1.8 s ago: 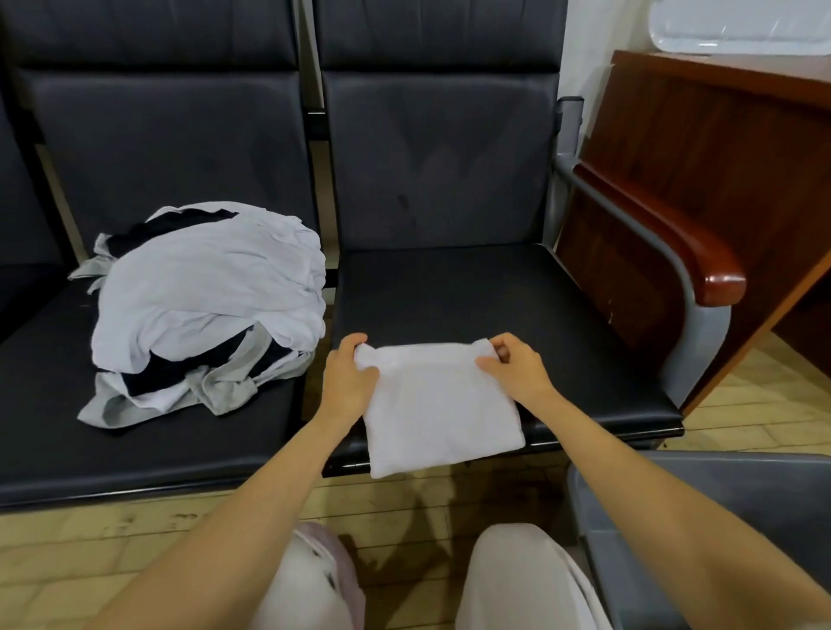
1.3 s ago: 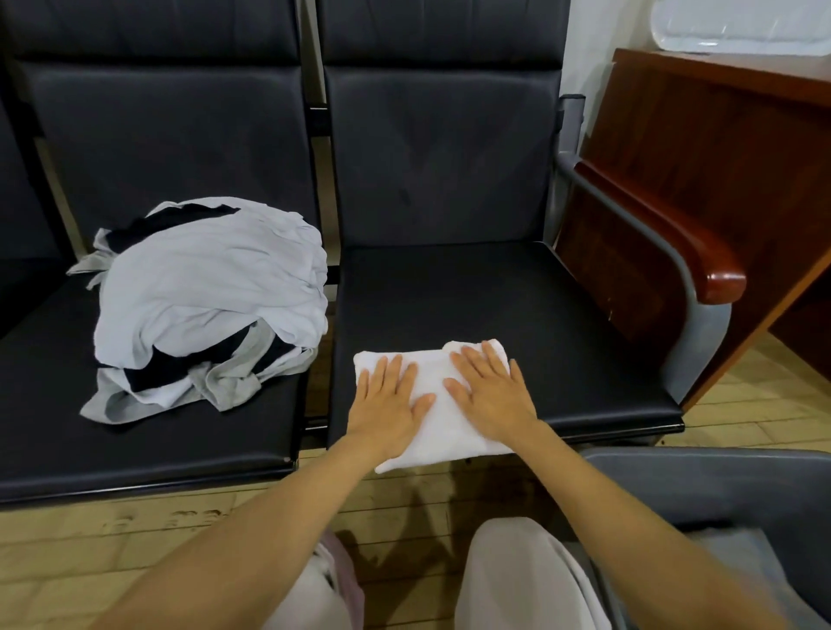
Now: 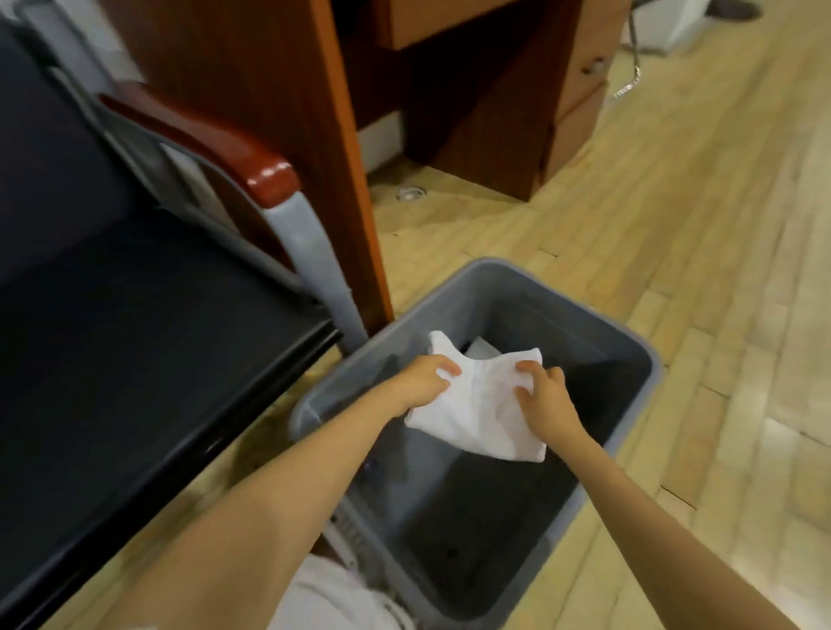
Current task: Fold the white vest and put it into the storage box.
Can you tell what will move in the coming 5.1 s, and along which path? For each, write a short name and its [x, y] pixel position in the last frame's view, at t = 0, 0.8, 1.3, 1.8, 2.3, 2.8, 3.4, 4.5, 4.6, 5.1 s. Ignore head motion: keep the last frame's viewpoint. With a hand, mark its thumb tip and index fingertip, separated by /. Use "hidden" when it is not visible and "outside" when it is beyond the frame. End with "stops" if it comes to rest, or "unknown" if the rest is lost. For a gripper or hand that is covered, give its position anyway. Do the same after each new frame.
folded white vest: [480, 404] [493, 388] [479, 351] stops
white sleeveless vest: outside outside outside outside outside outside outside [23, 552] [25, 545] [41, 545]
left hand: [442, 378]/[457, 368] [463, 401]/[470, 387] [277, 403]/[279, 377] outside outside outside outside outside outside outside
right hand: [519, 385]/[518, 364] [513, 402]/[520, 378] [345, 377]/[326, 359] outside outside outside outside outside [2, 480]/[11, 457] [4, 429]/[8, 403]

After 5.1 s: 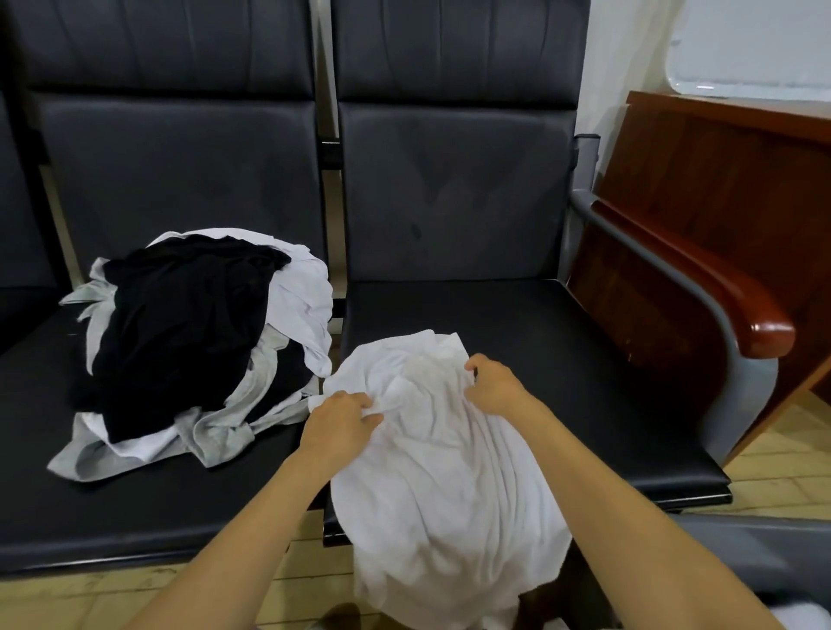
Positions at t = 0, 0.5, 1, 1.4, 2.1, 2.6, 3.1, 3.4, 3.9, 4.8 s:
white sleeveless vest: [438, 474] [439, 472] [491, 437] [558, 410] [548, 433] [516, 358] [497, 388] [486, 353] [488, 393] [495, 382]
left hand: [379, 406]/[368, 396] [365, 411]/[346, 401] [385, 388]/[372, 401] [462, 329]/[444, 337] [453, 235]/[441, 235] [300, 166]/[298, 163] [350, 226]/[343, 238] [405, 203]/[366, 168] [472, 447]/[446, 403] [439, 380]/[432, 395]
right hand: [468, 386]/[468, 368] [441, 357]/[444, 348] [557, 234]/[565, 225] [644, 97]/[629, 97] [645, 92]/[650, 84] [722, 71]/[743, 65] [638, 165]/[618, 177] [547, 213]/[574, 174] [513, 391]/[521, 372] [571, 382]/[554, 378]

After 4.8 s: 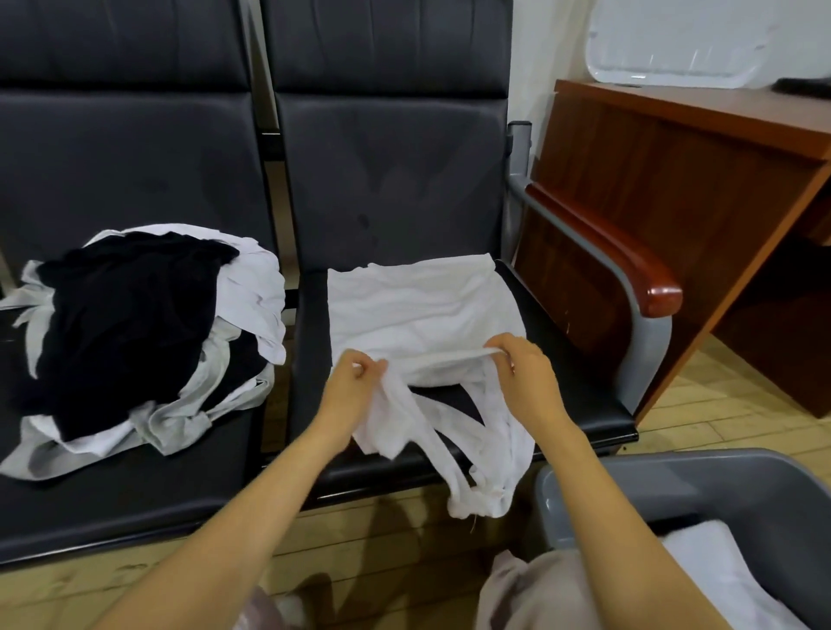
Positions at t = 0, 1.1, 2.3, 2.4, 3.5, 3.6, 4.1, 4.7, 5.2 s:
white sleeveless vest: [432, 353] [437, 363] [403, 348] [405, 348] [398, 350] [396, 345] [422, 249] [395, 220] [403, 169]
left hand: [382, 355]/[376, 369] [390, 387]/[394, 384] [377, 403]/[366, 411] [341, 379]/[340, 388] [317, 374]/[330, 375] [308, 317]/[323, 303] outside [341, 22]/outside outside
right hand: [498, 348]/[484, 346] [528, 372]/[528, 375] [450, 390]/[449, 386] [472, 374]/[466, 367] [485, 324]/[482, 334] [515, 286]/[507, 297] [570, 27]/outside [460, 8]/outside outside

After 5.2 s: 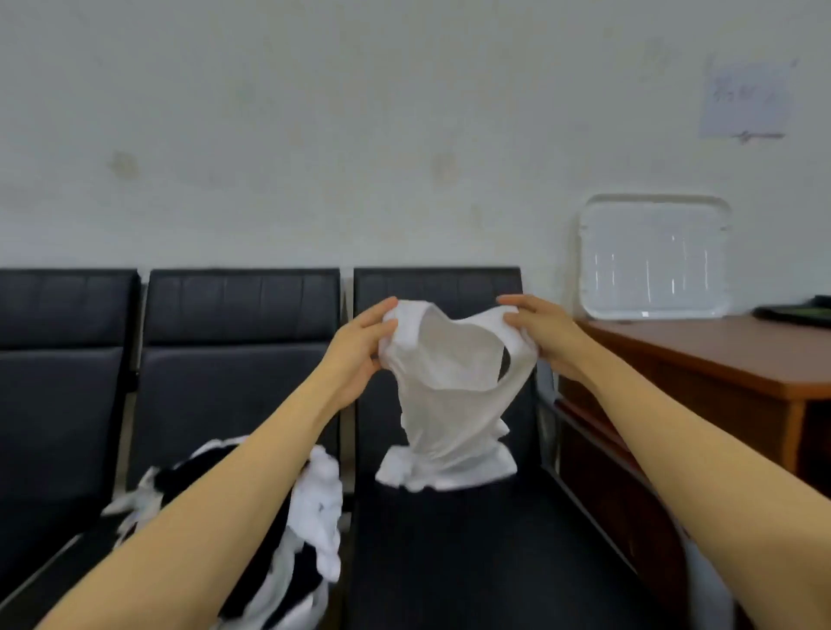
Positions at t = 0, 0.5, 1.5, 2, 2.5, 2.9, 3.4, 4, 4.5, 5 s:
white sleeveless vest: [451, 409] [464, 608] [464, 579] [458, 616] [458, 621] [461, 623] outside outside [473, 597] [470, 581]
left hand: [395, 320]/[397, 298] outside [401, 519]/[409, 515] [370, 574]/[369, 586] [376, 573]/[371, 574] [394, 598]/[383, 593] [391, 571]/[380, 596] [394, 552]/[399, 535] [362, 442]/[374, 425] [324, 427]/[321, 408]
right hand: [509, 316]/[495, 299] outside [528, 521]/[534, 523] [563, 619]/[564, 603] [542, 557]/[541, 559] [542, 592]/[558, 588] [559, 567]/[550, 567] [550, 521]/[546, 530] [526, 477]/[526, 473] [567, 496]/[570, 484]

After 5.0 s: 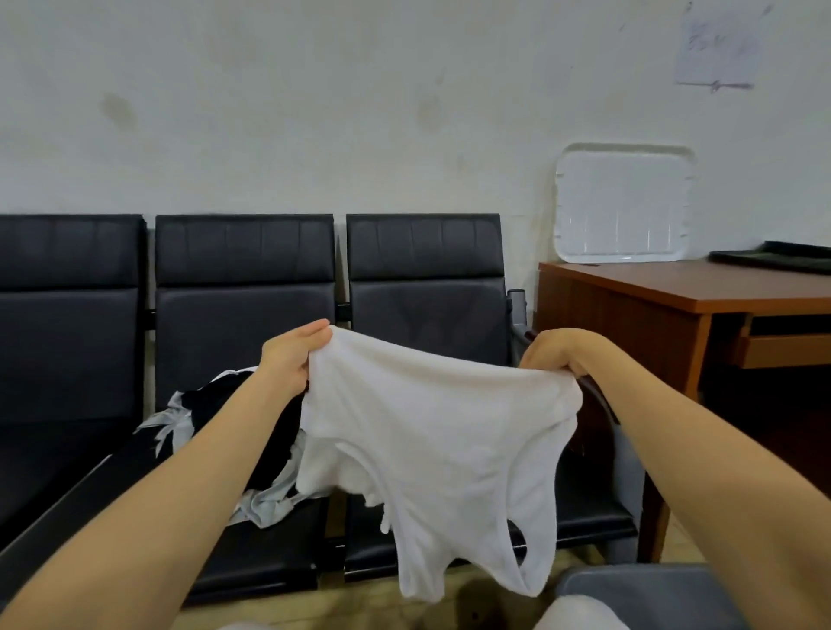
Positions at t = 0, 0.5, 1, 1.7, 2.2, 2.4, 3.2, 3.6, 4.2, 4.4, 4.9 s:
white sleeveless vest: [444, 442] [438, 443] [435, 453] [432, 469] [430, 481] [433, 470] [454, 468] [440, 405] [437, 478] stops
left hand: [334, 335]/[330, 323] [334, 351]/[333, 337] [362, 363]/[363, 367] [376, 481]/[372, 470] [371, 453]/[364, 467] [366, 436]/[371, 433] [369, 369]/[375, 372] [375, 342]/[363, 314] [378, 453]/[377, 452] [378, 432]/[384, 434] [399, 420]/[387, 401]
right hand: [516, 382]/[521, 378] [521, 357]/[525, 354] [504, 352]/[499, 351] [507, 460]/[506, 466] [498, 464]/[513, 464] [499, 429]/[502, 426] [511, 377]/[502, 366] [507, 342]/[504, 312] [494, 451]/[501, 438] [497, 434]/[493, 435] [478, 423]/[483, 408]

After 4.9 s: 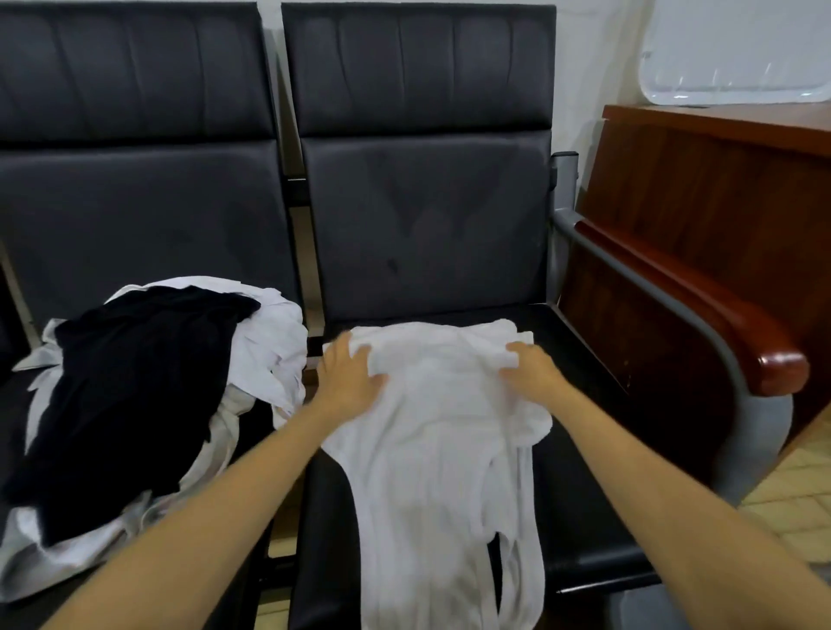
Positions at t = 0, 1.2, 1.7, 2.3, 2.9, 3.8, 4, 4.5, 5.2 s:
white sleeveless vest: [439, 448] [441, 451] [437, 452] [438, 458] [434, 447] [432, 415] [430, 417] [430, 458] [429, 452]
left hand: [384, 367]/[365, 336] [350, 404]/[332, 403] [328, 395]/[303, 392] [412, 512]/[365, 483] [405, 468]/[385, 429] [391, 512]/[374, 513] [375, 458]/[362, 468] outside/[390, 577] [347, 574]/[353, 563]
right hand: [504, 367]/[510, 342] [553, 413]/[569, 398] [572, 411]/[573, 395] [463, 464]/[495, 478] [457, 448]/[476, 415] [471, 486]/[492, 468] [482, 444]/[495, 451] [485, 585]/[480, 545] [512, 551]/[494, 534]

